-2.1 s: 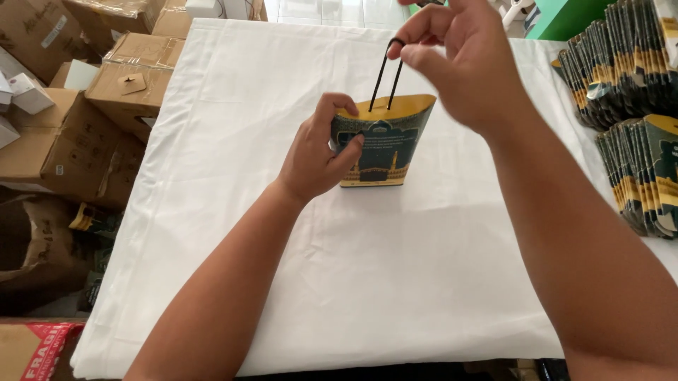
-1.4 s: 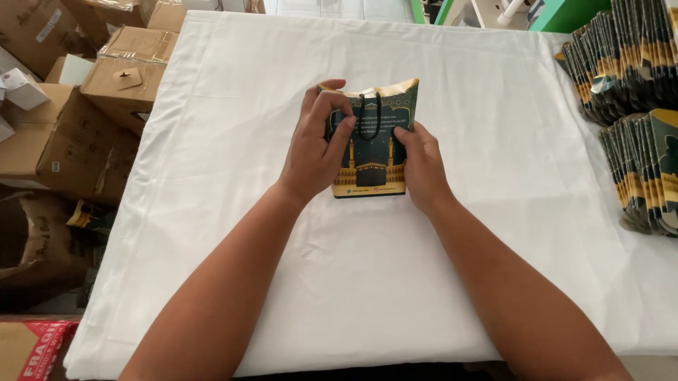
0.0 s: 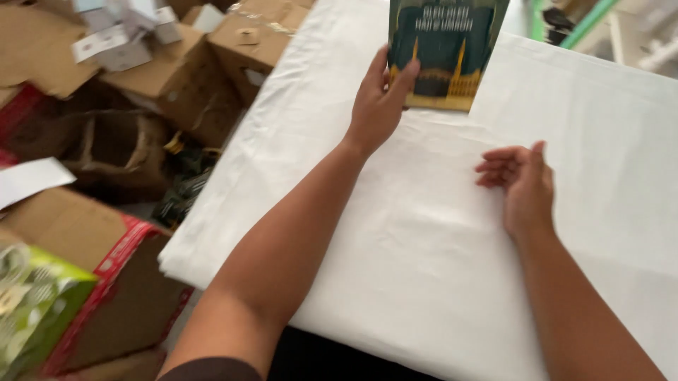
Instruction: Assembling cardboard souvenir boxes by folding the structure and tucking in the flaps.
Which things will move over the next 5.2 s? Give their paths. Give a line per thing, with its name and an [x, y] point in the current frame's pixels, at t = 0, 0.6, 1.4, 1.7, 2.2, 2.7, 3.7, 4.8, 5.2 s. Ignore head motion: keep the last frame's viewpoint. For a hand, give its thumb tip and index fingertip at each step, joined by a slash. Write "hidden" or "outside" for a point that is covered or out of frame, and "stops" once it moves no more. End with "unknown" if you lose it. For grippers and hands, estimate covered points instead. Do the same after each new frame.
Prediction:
green and yellow souvenir box: [443, 48] [144, 104] hidden hidden hidden hidden hidden hidden hidden
green and yellow souvenir box: outside outside outside outside outside outside [526, 104] [582, 78] [627, 73]
left hand: [413, 65]/[410, 47] [125, 120]/[112, 111] [471, 119]/[471, 97] [454, 163]/[457, 134] [452, 162]/[456, 135] [463, 149]/[468, 122] [413, 71]/[410, 109] [465, 110]/[475, 79] [484, 155]/[488, 61]
right hand: [544, 142]/[489, 158] [514, 160]/[490, 162] [565, 141]/[554, 162] [646, 165]/outside outside outside [510, 133]/[502, 137] [481, 140]/[494, 114] [473, 160]/[517, 95]

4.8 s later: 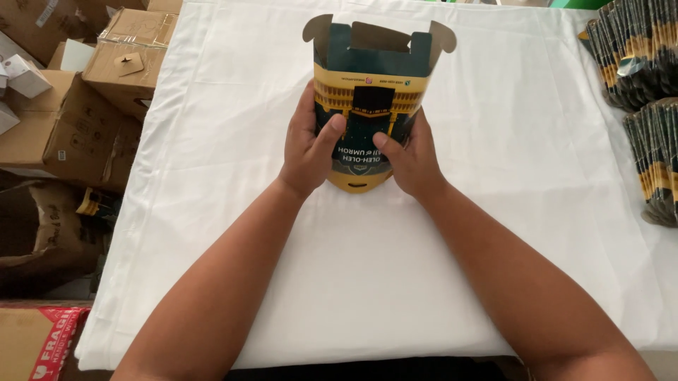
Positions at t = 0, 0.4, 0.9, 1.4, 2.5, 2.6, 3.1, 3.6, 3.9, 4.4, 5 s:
green and yellow souvenir box: [368, 106] [377, 114] [365, 107] [375, 119] [362, 122] [364, 120] [368, 122] [374, 126] [376, 122] [375, 121] [367, 125]
left hand: [343, 111]/[344, 74] [368, 156]/[346, 56] [371, 129]/[329, 67] [369, 143]/[306, 76] [332, 101]/[348, 91] [331, 102]/[349, 90] [327, 93]/[344, 70] [363, 173]/[370, 117] [373, 164]/[373, 123] [368, 146]/[368, 121] [356, 128]/[365, 119]
right hand: [374, 131]/[380, 100] [368, 157]/[390, 79] [389, 135]/[456, 60] [400, 122]/[406, 78] [408, 114]/[398, 102] [406, 114]/[398, 102] [436, 125]/[425, 87] [400, 153]/[392, 124] [388, 146]/[394, 122] [401, 133]/[406, 109] [402, 127]/[400, 108]

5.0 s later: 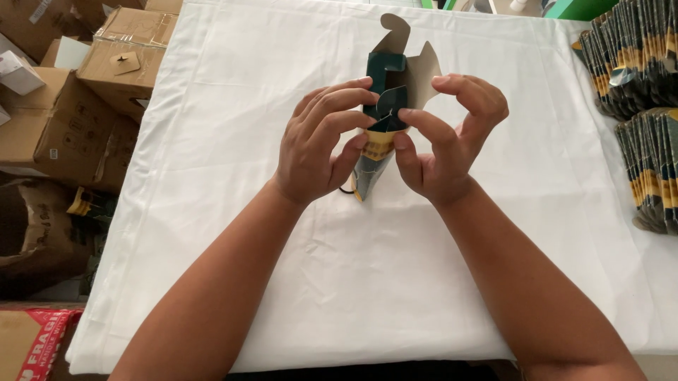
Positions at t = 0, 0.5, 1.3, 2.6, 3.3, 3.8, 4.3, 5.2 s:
green and yellow souvenir box: [381, 129] [382, 126] [377, 114] [362, 111] [365, 124] stops
left hand: [361, 132]/[369, 123] [362, 130]/[371, 128] [356, 131]/[331, 68] [366, 123]/[332, 71] [372, 162]/[339, 63] [363, 168]/[331, 61] [356, 167]/[342, 120] [370, 159]/[354, 132]
right hand: [407, 132]/[404, 112] [400, 138]/[379, 118] [371, 148]/[416, 114] [377, 137]/[396, 108] [374, 167]/[409, 109] [374, 168]/[381, 129] [375, 166]/[380, 124] [390, 153]/[390, 139]

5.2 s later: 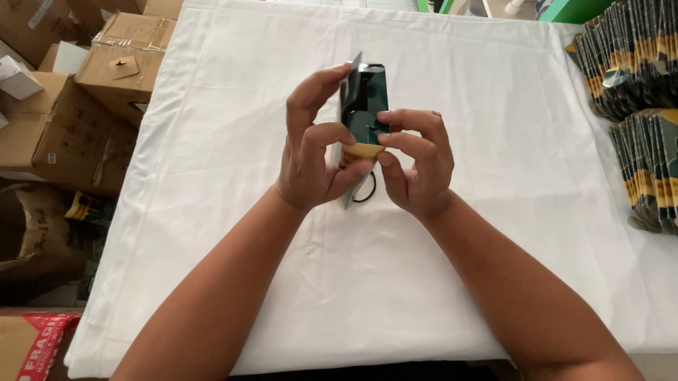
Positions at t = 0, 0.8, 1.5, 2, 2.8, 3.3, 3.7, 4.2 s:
green and yellow souvenir box: [362, 125] [380, 107] [385, 115] [386, 116] [383, 100] [366, 102] [365, 103] [372, 105]
left hand: [367, 161]/[351, 134] [351, 122]/[350, 104] [366, 131]/[365, 111] [367, 131]/[363, 110] [352, 114]/[352, 93] [357, 106]/[349, 71] [364, 113]/[362, 74] [369, 119]/[370, 76]
right hand: [387, 154]/[386, 141] [378, 130]/[393, 98] [385, 113]/[385, 126] [393, 115]/[386, 125] [387, 126]/[377, 97] [415, 116]/[396, 94] [396, 119]/[399, 91] [397, 121]/[407, 98]

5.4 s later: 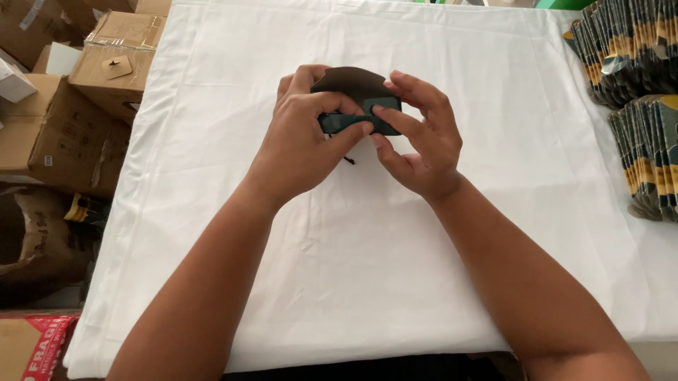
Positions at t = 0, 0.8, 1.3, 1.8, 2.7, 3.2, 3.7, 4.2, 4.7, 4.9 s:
green and yellow souvenir box: [358, 106] [367, 103] [369, 106] [371, 112] [391, 133] [373, 119] [377, 115] [374, 114] [373, 115] [371, 109]
left hand: [364, 127]/[362, 121] [347, 138]/[328, 89] [332, 112]/[313, 75] [379, 166]/[368, 99] [392, 187]/[395, 122] [375, 164]/[366, 115] [373, 158]/[362, 116] [375, 156]/[366, 116] [376, 157]/[366, 116] [381, 151]/[360, 112]
right hand: [377, 129]/[378, 111] [403, 109]/[406, 87] [361, 146]/[397, 113] [395, 148]/[424, 50] [434, 91]/[431, 80] [369, 129]/[381, 100] [395, 111]/[413, 89] [395, 109]/[388, 97] [390, 111]/[377, 97] [380, 134]/[423, 70]

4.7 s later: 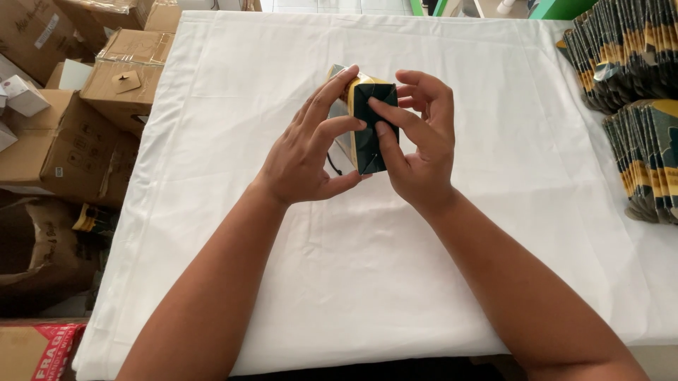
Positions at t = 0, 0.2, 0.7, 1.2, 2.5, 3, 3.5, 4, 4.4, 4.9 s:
green and yellow souvenir box: [369, 123] [367, 118] [368, 108] [372, 115] [379, 103] [367, 120] [362, 123] [371, 129] stops
left hand: [373, 163]/[362, 124] [378, 157]/[356, 120] [354, 125]/[327, 72] [350, 140]/[362, 109] [382, 136]/[327, 69] [380, 153]/[342, 87] [381, 152]/[342, 88] [389, 161]/[339, 87] [356, 127]/[354, 105] [346, 122]/[343, 115]
right hand: [385, 119]/[372, 105] [375, 140]/[414, 80] [386, 126]/[409, 87] [395, 136]/[380, 109] [406, 110]/[426, 72] [473, 68]/[424, 67] [382, 103]/[377, 111] [402, 118]/[390, 112] [396, 118]/[392, 109] [390, 127]/[383, 112]

